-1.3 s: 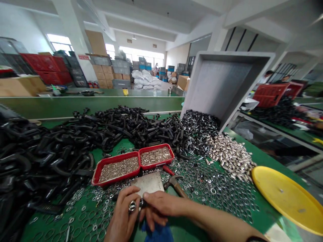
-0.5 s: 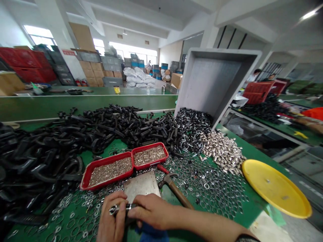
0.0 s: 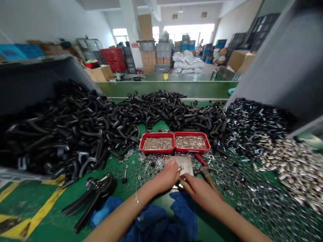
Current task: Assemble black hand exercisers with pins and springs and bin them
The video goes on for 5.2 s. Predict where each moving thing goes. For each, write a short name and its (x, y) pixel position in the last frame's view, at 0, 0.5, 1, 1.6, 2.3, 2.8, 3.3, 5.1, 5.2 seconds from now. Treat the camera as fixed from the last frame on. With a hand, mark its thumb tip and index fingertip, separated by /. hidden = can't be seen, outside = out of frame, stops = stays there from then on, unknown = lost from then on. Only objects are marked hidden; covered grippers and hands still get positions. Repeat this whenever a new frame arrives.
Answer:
black exerciser handle with metal spring: (178, 179) (171, 173) (171, 173) (174, 173) (175, 173) (177, 174) (177, 175) (185, 182) (185, 189)
black hooked exerciser handle: hidden hidden hidden hidden hidden hidden hidden (124, 107) (143, 138)
wooden-handled claw hammer: (212, 184) (220, 197) (225, 207) (212, 191) (208, 183) (203, 178) (210, 186) stops
left hand: (178, 171)/(179, 172) (182, 143)/(183, 145) (183, 140)/(186, 139) (175, 163)/(172, 166) (183, 179)/(174, 158) (183, 180)/(173, 161) (141, 132)/(143, 131) (136, 106)/(135, 106) (149, 126)/(149, 128)
right hand: (182, 182)/(181, 183) (217, 197)/(213, 193) (211, 186)/(209, 185) (202, 185)/(200, 181) (202, 184)/(197, 176) (198, 178)/(195, 172) (183, 166)/(180, 171) (188, 166)/(186, 169) (186, 167)/(186, 172)

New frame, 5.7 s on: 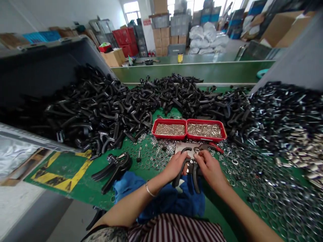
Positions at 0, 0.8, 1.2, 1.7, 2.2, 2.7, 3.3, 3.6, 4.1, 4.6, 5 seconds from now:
black exerciser handle with metal spring: (194, 172) (194, 174) (187, 186) (186, 164) (186, 164) (186, 164) (186, 164) (187, 163) (186, 163) (192, 164) (192, 164)
black hooked exerciser handle: (181, 168) (185, 170) (185, 164) (179, 157) (179, 157) (179, 157) (179, 157) (187, 149) (187, 150) stops
wooden-handled claw hammer: (208, 151) (208, 151) (208, 151) (208, 151) (208, 151) (208, 151) (208, 151) (208, 151) (208, 151) (226, 170) (225, 169)
left hand: (187, 152)/(191, 159) (194, 183)/(186, 167) (194, 174)/(189, 162) (197, 129)/(194, 130) (193, 126)/(194, 128) (194, 124)/(195, 125) (181, 145)/(180, 145) (185, 151)/(184, 152) (186, 154)/(185, 155) (190, 162)/(188, 158) (189, 166)/(188, 156)
right hand: (195, 155)/(196, 158) (191, 170)/(188, 172) (191, 163)/(190, 163) (203, 128)/(205, 128) (202, 126)/(201, 127) (206, 124)/(202, 124) (196, 149)/(197, 152) (196, 147)/(198, 149) (195, 149)/(196, 148) (210, 159)/(213, 159) (212, 163)/(213, 162)

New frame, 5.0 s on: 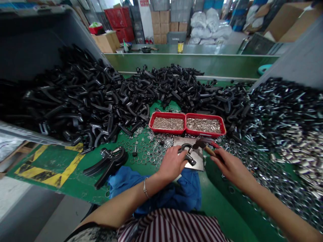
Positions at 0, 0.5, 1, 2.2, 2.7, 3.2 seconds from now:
black exerciser handle with metal spring: (190, 159) (189, 159) (184, 159) stops
black hooked exerciser handle: (184, 147) (186, 146) (194, 157) stops
wooden-handled claw hammer: (225, 165) (228, 179) (227, 191) stops
red-handled screwdriver: (215, 145) (215, 145) (214, 144) (202, 139) (194, 134) (206, 138)
left hand: (187, 161)/(187, 151) (186, 159)/(184, 142) (183, 153)/(182, 148) (188, 158)/(183, 149) stops
right hand: (212, 158)/(212, 158) (213, 163)/(215, 169) (219, 151)/(219, 148) (196, 140)/(195, 142) (192, 133)/(189, 139) (198, 139)/(199, 141)

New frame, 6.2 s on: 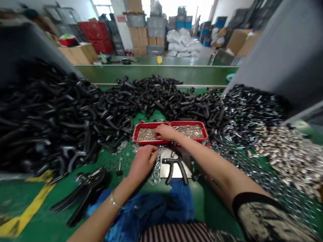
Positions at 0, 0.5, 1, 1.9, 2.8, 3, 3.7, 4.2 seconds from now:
black exerciser handle with metal spring: (171, 167) (169, 174) (170, 174) (169, 174) (170, 168) stops
wooden-handled claw hammer: (212, 186) (212, 186) (212, 186) (212, 186) (212, 190) (220, 185) (194, 174) (205, 180)
left hand: (157, 152)/(156, 152) (172, 160)/(170, 161) (172, 163)/(171, 163) (172, 163)/(172, 163) (148, 136)/(147, 135) (146, 134)/(147, 133) (163, 148)/(164, 148) (173, 149)/(175, 149)
right hand: (156, 139)/(156, 138) (156, 132)/(156, 130) (158, 130)/(156, 129) (175, 161)/(176, 161) (212, 193)/(220, 193) (212, 185)/(217, 184) (187, 166)/(190, 175) (199, 161)/(195, 168)

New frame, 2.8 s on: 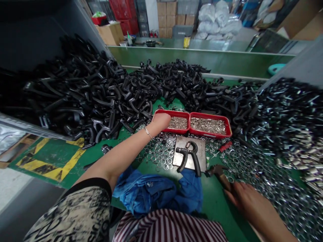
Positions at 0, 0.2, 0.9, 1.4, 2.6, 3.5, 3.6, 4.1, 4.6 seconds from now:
black exerciser handle with metal spring: (184, 157) (184, 157) (184, 157) (185, 158) (188, 149) (166, 155) (133, 152) (103, 153) (94, 155)
black hooked exerciser handle: (195, 159) (195, 159) (195, 159) (197, 160) (197, 160) (169, 171) (138, 167) (104, 168) (93, 170)
wooden-handled claw hammer: (230, 190) (243, 188) (218, 169) (229, 178) (225, 154) hidden hidden hidden hidden
stack of black hand exercisers: (105, 152) (105, 152) (105, 152) (105, 152) (105, 152) (105, 152) (105, 152) (101, 172) (91, 170)
left hand: (167, 123)/(167, 122) (166, 120)/(166, 120) (182, 136)/(184, 137) (192, 140)/(193, 141) (193, 157)/(193, 153) (162, 165)/(160, 161) (130, 162)/(128, 159) (105, 160)/(94, 167) (90, 159)/(100, 158)
right hand: (228, 192)/(237, 196) (230, 185)/(235, 186) (208, 160)/(208, 169) (222, 158)/(214, 164) (209, 147)/(211, 151) unknown

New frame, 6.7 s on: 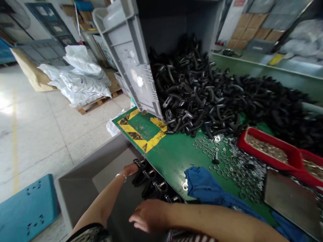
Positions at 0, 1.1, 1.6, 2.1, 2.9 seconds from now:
right hand: (137, 226)/(135, 219) outside outside outside outside

